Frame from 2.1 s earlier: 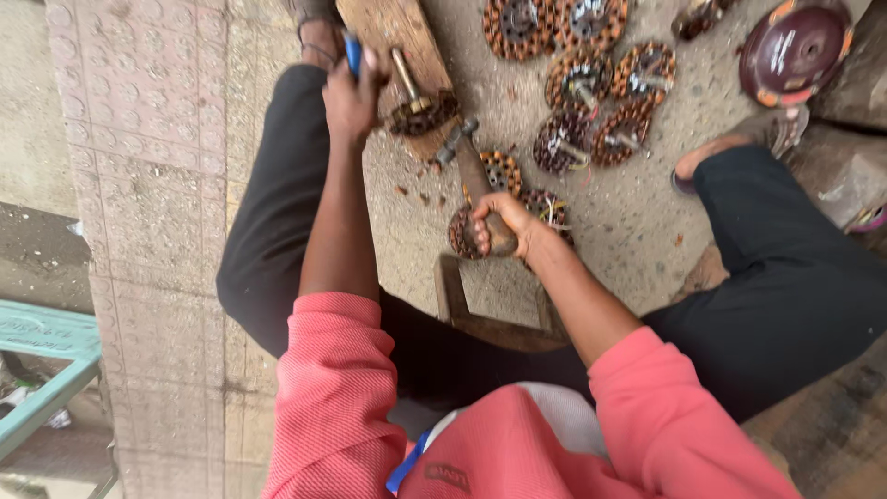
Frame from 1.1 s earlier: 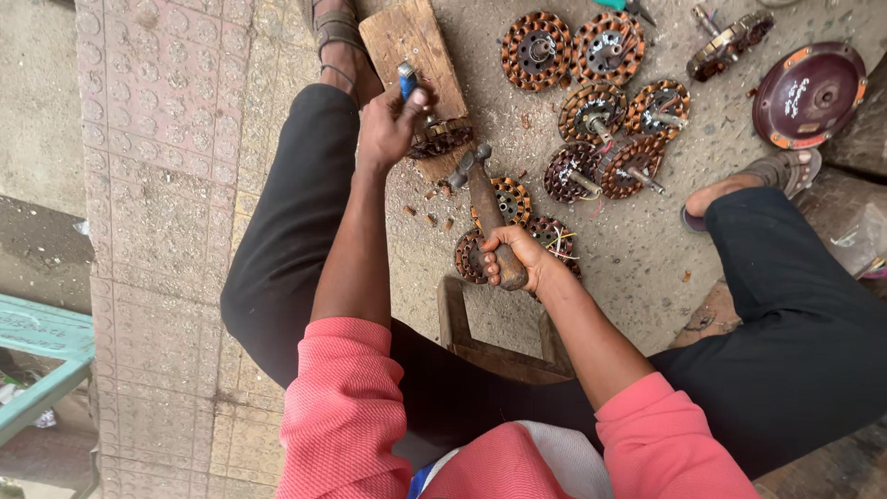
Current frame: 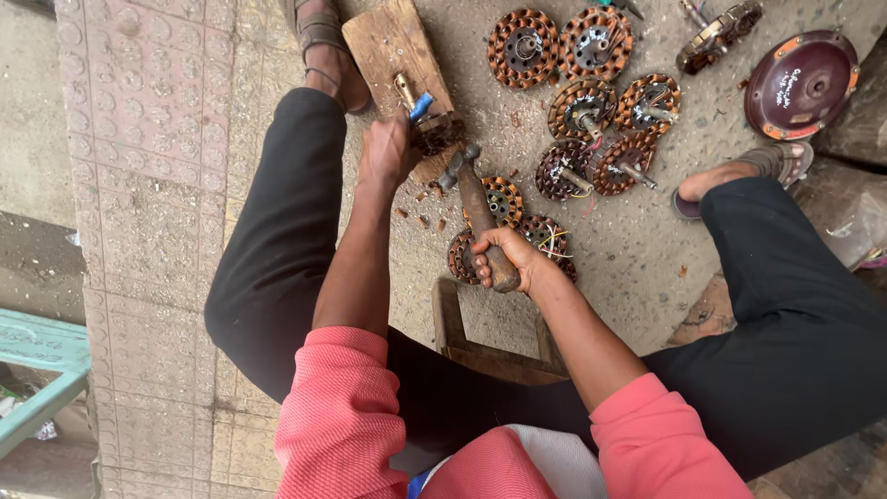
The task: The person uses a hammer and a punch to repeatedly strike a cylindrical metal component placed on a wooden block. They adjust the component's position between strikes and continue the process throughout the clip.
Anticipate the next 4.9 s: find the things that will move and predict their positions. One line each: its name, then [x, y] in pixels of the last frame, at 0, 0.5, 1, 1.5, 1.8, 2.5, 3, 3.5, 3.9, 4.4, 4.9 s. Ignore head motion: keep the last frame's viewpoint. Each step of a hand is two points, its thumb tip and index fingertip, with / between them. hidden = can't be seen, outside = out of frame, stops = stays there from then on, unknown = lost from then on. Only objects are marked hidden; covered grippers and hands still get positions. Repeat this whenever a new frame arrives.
ball-peen hammer with wooden handle: [478, 212] [483, 220] [479, 218] [479, 218] [478, 218] [481, 219] [490, 212] [529, 273] [518, 263] [522, 262] [527, 263]
blue-handled punch: [416, 115] [421, 124] [429, 115] [422, 124] [419, 123] [424, 135] [426, 137] [393, 101] [406, 126] [404, 111] [431, 125]
dark brown fan stator with shaft: [434, 133] [440, 141] [435, 141] [438, 144] [433, 144] [433, 144] [433, 144] [433, 144] [430, 145] [433, 149] [445, 150]
left hand: [401, 142]/[401, 132] [409, 142]/[406, 138] [434, 110]/[434, 96] [439, 122]/[435, 118] [434, 125]/[433, 119] [427, 136]/[436, 114] [429, 137]/[440, 112] [409, 101]/[409, 100] [401, 139]/[405, 144] [420, 115]/[407, 98] [438, 125]/[441, 121]
right hand: [480, 250]/[486, 253] [477, 250]/[483, 253] [478, 251]/[486, 253] [473, 250]/[476, 249] [470, 248]/[473, 249] [469, 252]/[470, 256] [493, 288]/[500, 288] [518, 300]/[522, 304] [507, 295]/[510, 302] [516, 296]/[518, 300] [516, 293]/[521, 297]

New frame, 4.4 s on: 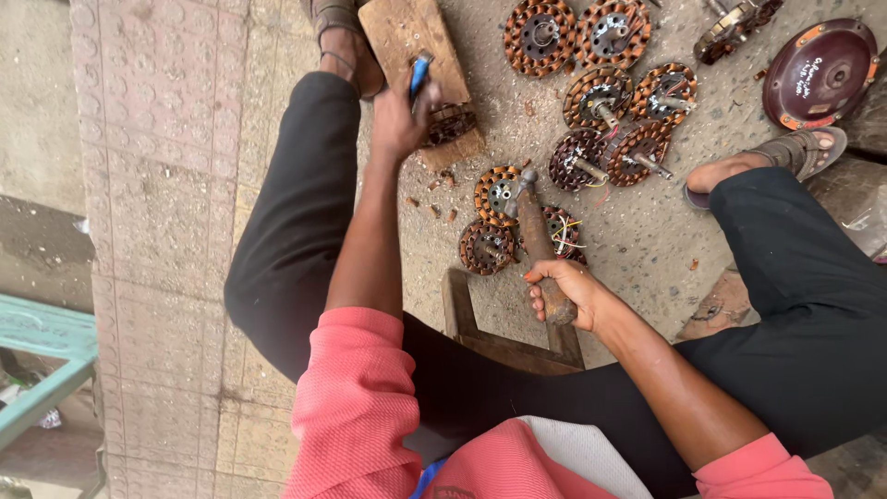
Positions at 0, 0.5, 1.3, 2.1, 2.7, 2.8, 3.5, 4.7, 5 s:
ball-peen hammer with wooden handle: [538, 241] [543, 242] [540, 170] [545, 214] [568, 161] [577, 160] [547, 184] [644, 150] [535, 155]
blue-handled punch: [416, 86] [443, 100] [452, 122] [416, 76] [441, 104] [445, 108] [416, 83] [443, 121] [446, 105]
left hand: [432, 90]/[419, 73] [451, 101]/[453, 96] [444, 129]/[456, 101] [429, 102]/[421, 92] [447, 106]/[443, 95] [442, 113]/[442, 102] [438, 92]/[436, 88] [437, 122]/[435, 108] [439, 122]/[442, 96]
right hand: [531, 275]/[533, 280] [531, 272]/[536, 276] [515, 264]/[526, 256] [545, 269]/[549, 265] [574, 281]/[573, 270] [567, 288]/[564, 277] [538, 254]/[542, 251] [566, 287]/[575, 270] [556, 266]/[559, 253]

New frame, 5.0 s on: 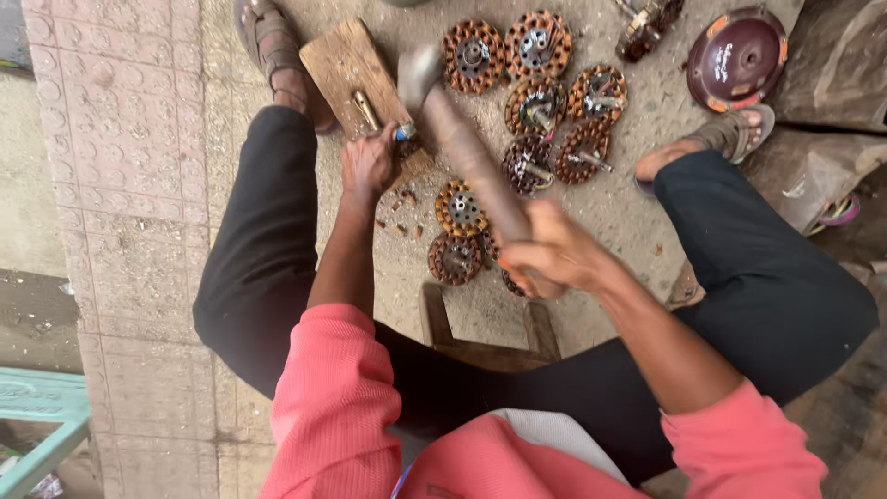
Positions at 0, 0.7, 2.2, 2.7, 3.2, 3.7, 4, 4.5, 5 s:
ball-peen hammer with wooden handle: [475, 166] [458, 208] [473, 220] [455, 221] stops
blue-handled punch: [401, 137] [401, 151] [391, 132] [337, 116] [376, 127] [380, 138] [366, 148] [383, 117] [384, 125]
left hand: [396, 153]/[397, 129] [404, 147]/[403, 121] [397, 136]/[386, 128] [362, 123]/[350, 114] [380, 134]/[367, 132] [383, 147]/[374, 146] [384, 170]/[371, 161] [389, 122]/[396, 110] [399, 125]/[393, 126]
right hand: [510, 263]/[512, 251] [470, 267]/[482, 258] [479, 265]/[481, 265] [453, 250]/[462, 255] stops

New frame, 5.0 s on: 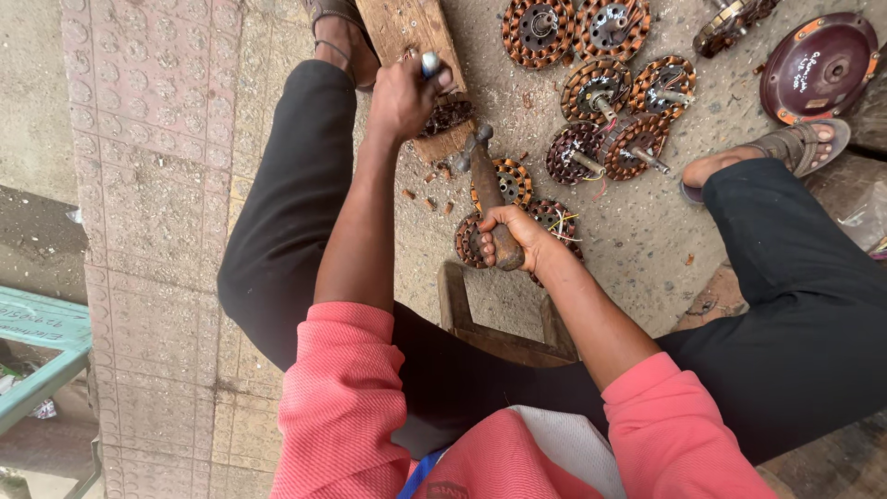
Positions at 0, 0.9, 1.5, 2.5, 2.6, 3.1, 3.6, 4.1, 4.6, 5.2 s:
ball-peen hammer with wooden handle: [491, 194] [489, 196] [549, 155] [532, 213] [531, 216] [538, 218] [501, 182] [499, 181] [510, 168] [523, 180]
blue-handled punch: [427, 73] [429, 91] [435, 102] [435, 98] [435, 98] [435, 96] [443, 96] [450, 96] [426, 85] [424, 71]
left hand: [444, 76]/[436, 75] [437, 91]/[440, 82] [438, 105]/[438, 89] [419, 88]/[416, 86] [421, 90]/[421, 87] [432, 86]/[445, 70] [437, 107]/[443, 88] [442, 107]/[452, 75] [419, 100]/[427, 72] [439, 77]/[428, 71]
right hand: [486, 226]/[487, 228] [482, 226]/[488, 227] [503, 253]/[523, 250] [524, 250]/[526, 250] [522, 251]/[525, 255] [532, 264]/[541, 248] [512, 263]/[529, 257] [529, 263]/[534, 254] [517, 247]/[520, 237] [516, 233]/[520, 233]

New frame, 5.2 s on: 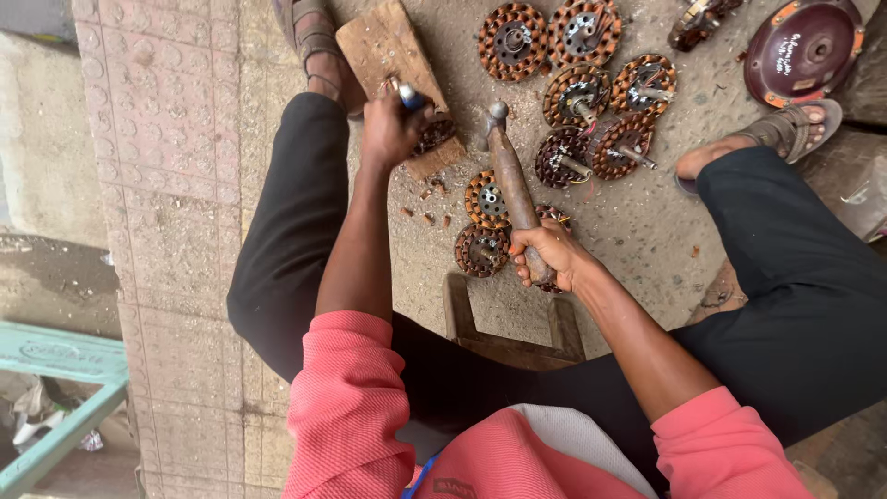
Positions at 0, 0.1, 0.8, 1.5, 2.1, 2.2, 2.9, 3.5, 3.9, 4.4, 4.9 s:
ball-peen hammer with wooden handle: [517, 195] [514, 189] [536, 158] [519, 163] [527, 165] [493, 198] [513, 168] [469, 176] [499, 184] [484, 212] [495, 190]
blue-handled punch: [412, 103] [413, 106] [416, 99] [415, 110] [428, 118] [429, 122] [426, 122] [408, 105] [394, 93] [412, 103] [421, 128]
left hand: [426, 106]/[416, 101] [427, 108]/[418, 106] [427, 101]/[422, 94] [416, 112]/[416, 108] [425, 126]/[425, 110] [419, 124]/[428, 99] [414, 128]/[424, 101] [397, 117]/[419, 92] [408, 101]/[392, 120] [430, 113]/[424, 105] [416, 124]/[422, 123]
right hand: [515, 248]/[519, 247] [514, 246]/[518, 246] [557, 305]/[553, 284] [533, 290]/[537, 277] [497, 255]/[506, 257] [500, 262]/[506, 254] [516, 266]/[516, 255] [488, 261]/[493, 254] [502, 249]/[507, 250] [486, 253]/[488, 258] [496, 245]/[500, 244]

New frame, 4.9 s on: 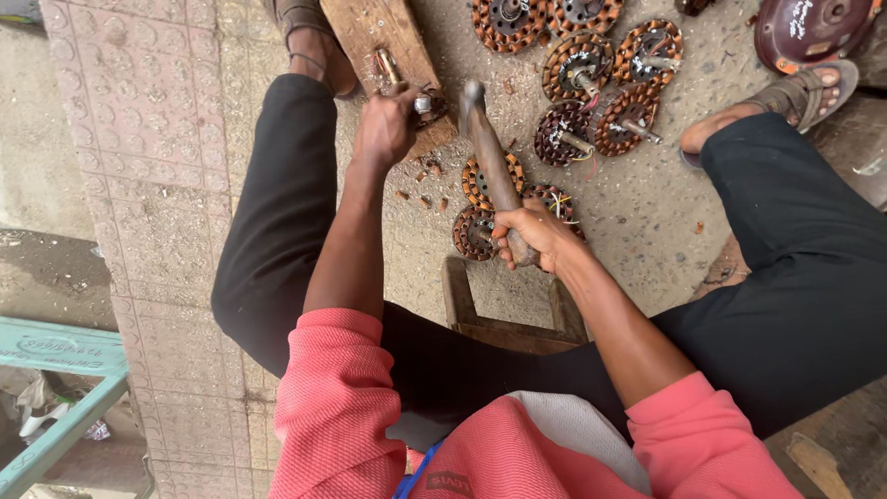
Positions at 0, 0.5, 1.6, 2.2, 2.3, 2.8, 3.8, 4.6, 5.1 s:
ball-peen hammer with wooden handle: [496, 172] [477, 172] [528, 276] [509, 263] [514, 268] [496, 260] [522, 262] [518, 272] [529, 276]
blue-handled punch: [419, 108] [413, 104] [399, 50] [390, 97] [397, 84] [420, 52] [472, 112] [480, 156] [398, 65]
dark brown fan stator with shaft: [423, 108] [423, 108] [411, 110] [401, 117] [400, 111] [499, 100] [522, 81] stops
fan stator with bright orange coils: [492, 180] [492, 180] [492, 180] [492, 180] [492, 180] [492, 180] [492, 180] [482, 146] [429, 121]
left hand: [414, 104]/[420, 103] [420, 109]/[416, 82] [395, 74]/[384, 56] [380, 121]/[371, 99] [381, 110]/[379, 93] [463, 95]/[445, 92] [474, 104]/[463, 119] [460, 156]/[451, 170] [388, 70]/[383, 77]
right hand: [498, 229]/[502, 229] [494, 248]/[501, 240] [515, 297]/[518, 302] [501, 303]/[503, 310] [503, 299]/[505, 307] [486, 298]/[488, 304] [501, 293]/[498, 301] [503, 301]/[507, 306] [515, 305]/[518, 310]

